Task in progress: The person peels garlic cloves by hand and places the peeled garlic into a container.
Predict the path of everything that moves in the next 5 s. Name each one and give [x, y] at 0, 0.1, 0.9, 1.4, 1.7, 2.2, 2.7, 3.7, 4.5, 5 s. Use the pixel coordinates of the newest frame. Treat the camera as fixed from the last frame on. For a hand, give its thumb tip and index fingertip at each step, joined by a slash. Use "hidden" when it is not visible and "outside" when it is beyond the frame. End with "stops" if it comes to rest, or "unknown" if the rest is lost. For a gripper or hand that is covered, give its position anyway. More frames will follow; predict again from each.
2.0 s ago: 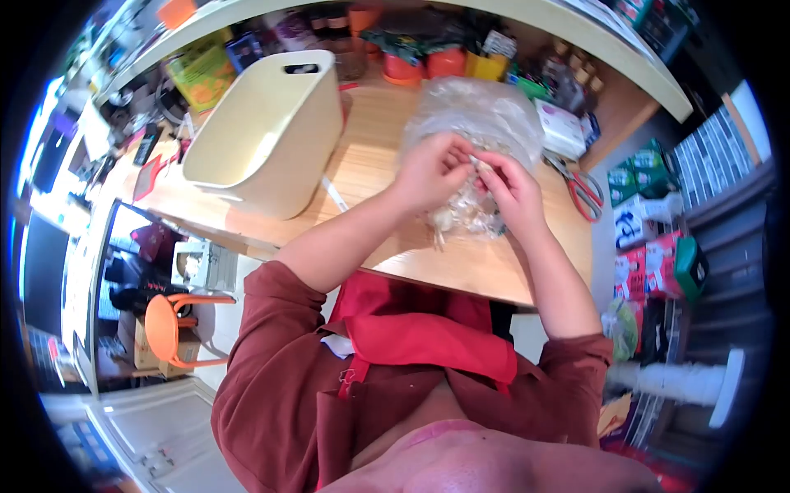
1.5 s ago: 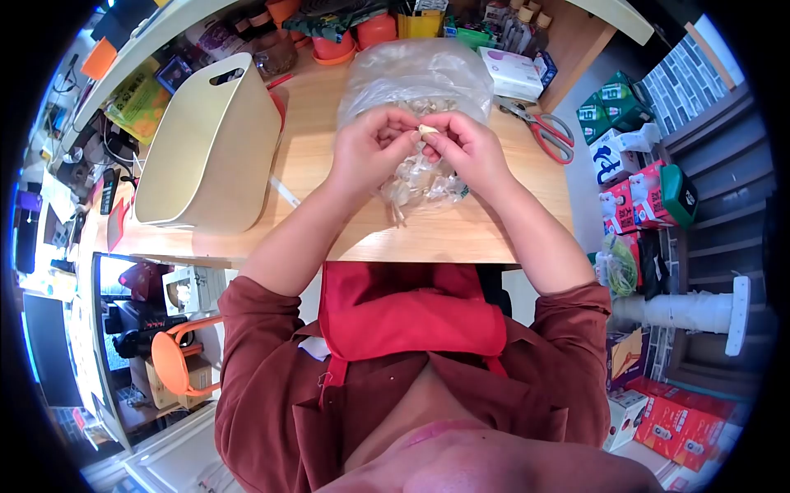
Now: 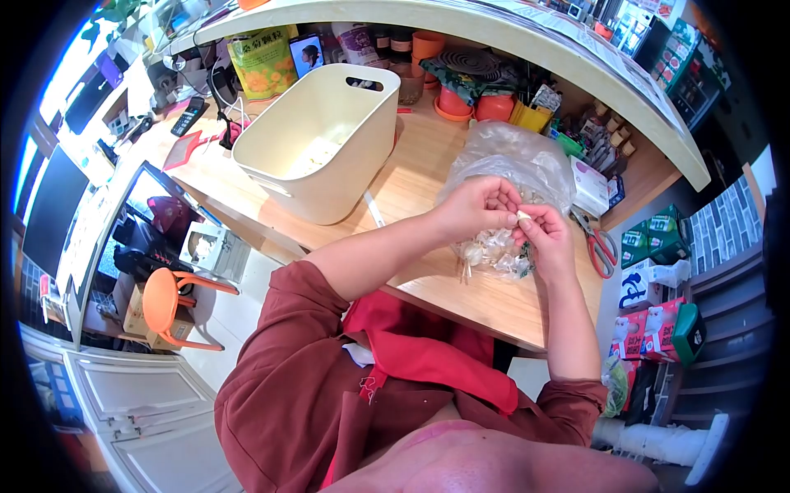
left hand: [515, 220]/[517, 203] [514, 219]/[518, 203] [506, 218]/[505, 214] [500, 210]/[496, 204] [509, 208]/[506, 202] [518, 229]/[509, 228] [515, 229]/[507, 231] [505, 220]/[500, 218] [515, 221]/[509, 215] [505, 211]/[502, 213]

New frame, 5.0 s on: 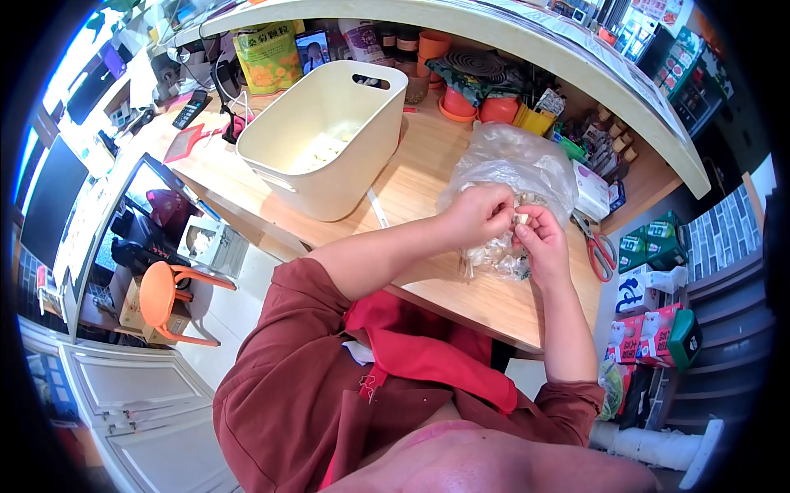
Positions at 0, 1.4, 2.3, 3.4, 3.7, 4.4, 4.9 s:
small ivory garlic clove: [521, 218] [524, 214] [516, 221] [534, 209] [537, 215] [525, 218] [533, 218]
partial garlic bulb with stem: [475, 255] [475, 255] [475, 255] [475, 255] [475, 255] [495, 216] [505, 216]
left hand: [509, 212]/[505, 214] [510, 208]/[513, 199] [511, 218]/[510, 213] [499, 202]/[511, 200] [504, 228]/[504, 218] [500, 230]/[505, 215] [510, 212]/[514, 209]
right hand: [519, 225]/[517, 209] [528, 224]/[526, 205] [513, 228]/[520, 215] [542, 217]/[538, 198] [545, 219]/[537, 203] [523, 229]/[522, 203] [527, 224]/[526, 210]

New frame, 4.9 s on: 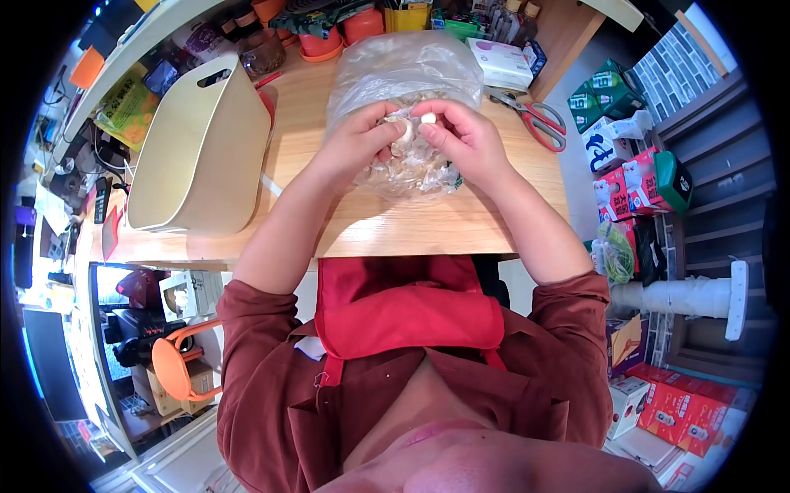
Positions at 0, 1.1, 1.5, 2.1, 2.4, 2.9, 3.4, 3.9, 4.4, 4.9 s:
partial garlic bulb with stem: [401, 132] [415, 133] [414, 125] [414, 131] [416, 134] [413, 115] [404, 120] [404, 122] [404, 140] [408, 150]
left hand: [400, 126]/[407, 120] [401, 114]/[416, 119] [421, 144]/[408, 110] [425, 146]/[403, 121] [430, 148]/[404, 126] [417, 135]/[405, 105] [413, 137]/[405, 104] [399, 139]/[412, 108] [413, 149]/[405, 118] [417, 160]/[403, 130]
right hand: [424, 130]/[416, 116] [405, 145]/[407, 123] [417, 125]/[415, 135] [422, 116]/[421, 140] [424, 119]/[418, 139] [427, 112]/[421, 106] [422, 118]/[417, 107] [415, 127]/[422, 115] [406, 140]/[412, 129] [408, 143]/[408, 151]

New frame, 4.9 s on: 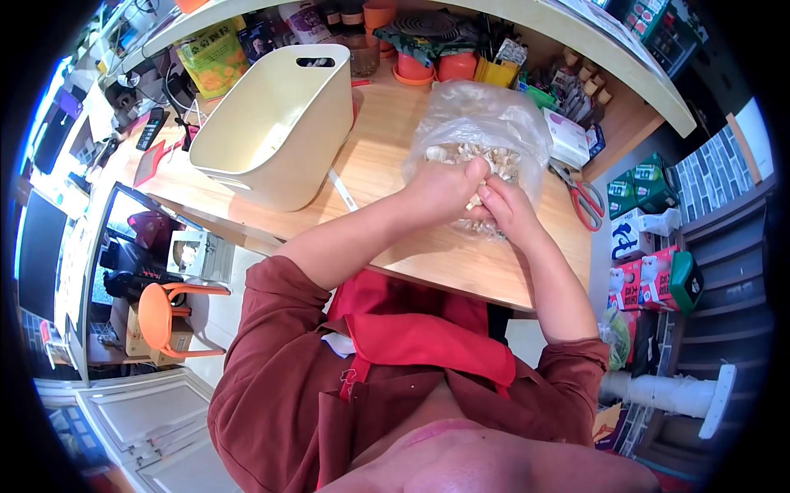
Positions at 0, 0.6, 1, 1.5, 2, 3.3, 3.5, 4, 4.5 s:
partial garlic bulb with stem: [476, 192] [477, 187] [470, 175] [458, 193] [446, 212] stops
slender pale yellow garlic clove: hidden hidden [481, 175] [492, 171] [490, 170] [507, 166] [504, 166] [493, 170] [492, 171]
left hand: [480, 204]/[477, 174] [487, 200]/[481, 169] [483, 188]/[471, 159] [466, 240]/[469, 206] [480, 185]/[476, 172] [472, 175]/[470, 169] [468, 169]/[472, 159] [487, 176]/[483, 171] [479, 167]/[482, 163]
right hand: [480, 187]/[475, 194] [492, 181]/[478, 186] [488, 177]/[481, 178] [498, 174]/[492, 164] [499, 175]/[496, 165] [501, 174]/[498, 164] [499, 174]/[496, 162] [483, 187]/[491, 160] [488, 179]/[491, 162]

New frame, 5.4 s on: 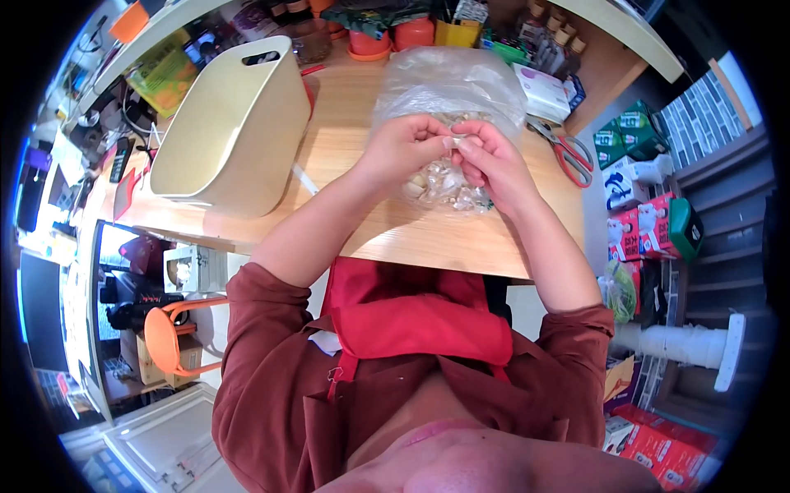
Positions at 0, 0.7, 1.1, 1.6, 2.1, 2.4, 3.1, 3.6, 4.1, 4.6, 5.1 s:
slender pale yellow garlic clove: [456, 142] [465, 142] [461, 145] [459, 143] [462, 140] [459, 141] [480, 123] [458, 137] [451, 142] stops
left hand: [453, 139]/[450, 142] [454, 147]/[457, 145] [452, 149]/[453, 144] [450, 145]/[453, 143] [453, 143]/[455, 141] [452, 145]/[452, 143] [435, 141]/[440, 137] stops
right hand: [464, 141]/[457, 135] [476, 136]/[464, 135] [472, 137]/[461, 138] [471, 136]/[459, 136] [474, 133]/[462, 134] [470, 135]/[458, 135] [481, 131]/[469, 122] [463, 144]/[451, 134] [454, 152]/[448, 139] [452, 151]/[446, 140] [458, 146]/[449, 136]

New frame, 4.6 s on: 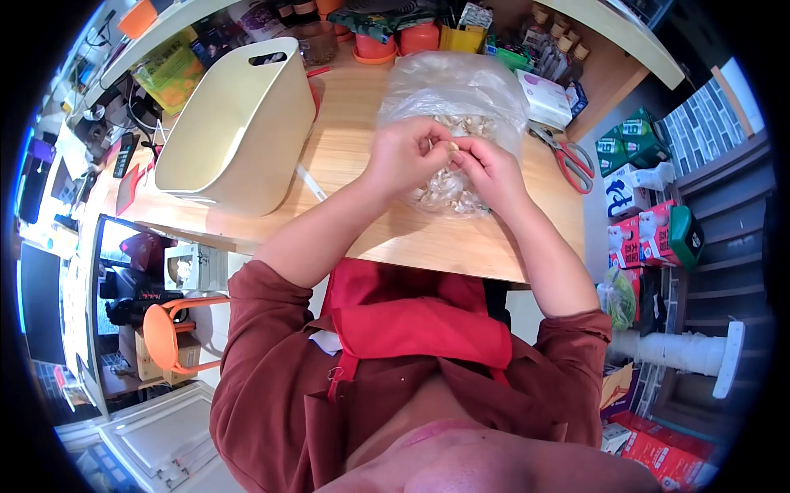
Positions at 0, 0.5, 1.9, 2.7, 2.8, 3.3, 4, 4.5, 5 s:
right hand: [454, 155]/[449, 144] [461, 150]/[452, 140] [474, 143]/[462, 141] stops

